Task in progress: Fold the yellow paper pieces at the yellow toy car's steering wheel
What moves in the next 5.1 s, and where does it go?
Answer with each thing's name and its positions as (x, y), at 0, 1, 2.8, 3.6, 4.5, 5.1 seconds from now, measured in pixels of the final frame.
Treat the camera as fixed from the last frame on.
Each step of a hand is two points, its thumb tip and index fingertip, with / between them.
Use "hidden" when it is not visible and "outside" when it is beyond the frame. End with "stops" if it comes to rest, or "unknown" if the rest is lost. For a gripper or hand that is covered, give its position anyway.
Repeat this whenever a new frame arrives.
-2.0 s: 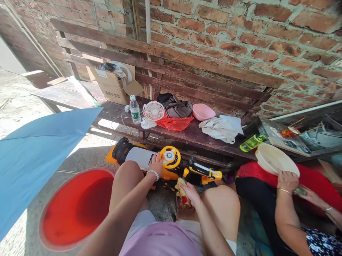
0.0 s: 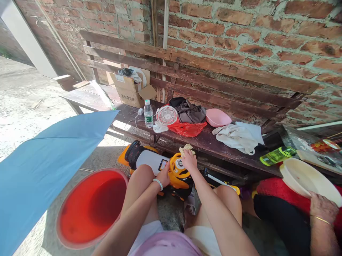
crumpled yellow cloth-like paper: (187, 150) (189, 156) (190, 199) (200, 189) (203, 210) (172, 156)
left hand: (171, 176)/(170, 161) (173, 175)/(169, 160) (172, 178)/(175, 169) (173, 178)/(175, 172) (173, 185)/(177, 176) (172, 179)/(171, 171)
right hand: (184, 157)/(183, 150) (191, 163)/(187, 158) (194, 180)/(191, 184) (198, 185)/(198, 184) (199, 206)/(199, 202) (176, 168)/(168, 162)

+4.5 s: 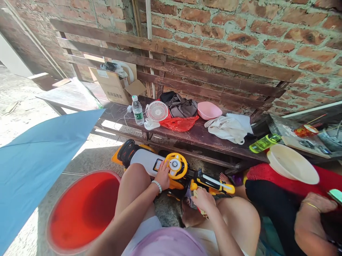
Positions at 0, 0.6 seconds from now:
crumpled yellow cloth-like paper: (198, 201) (165, 152)
left hand: (167, 180)/(171, 171) (167, 175)/(166, 167)
right hand: (194, 197)/(194, 194) (169, 163)/(161, 159)

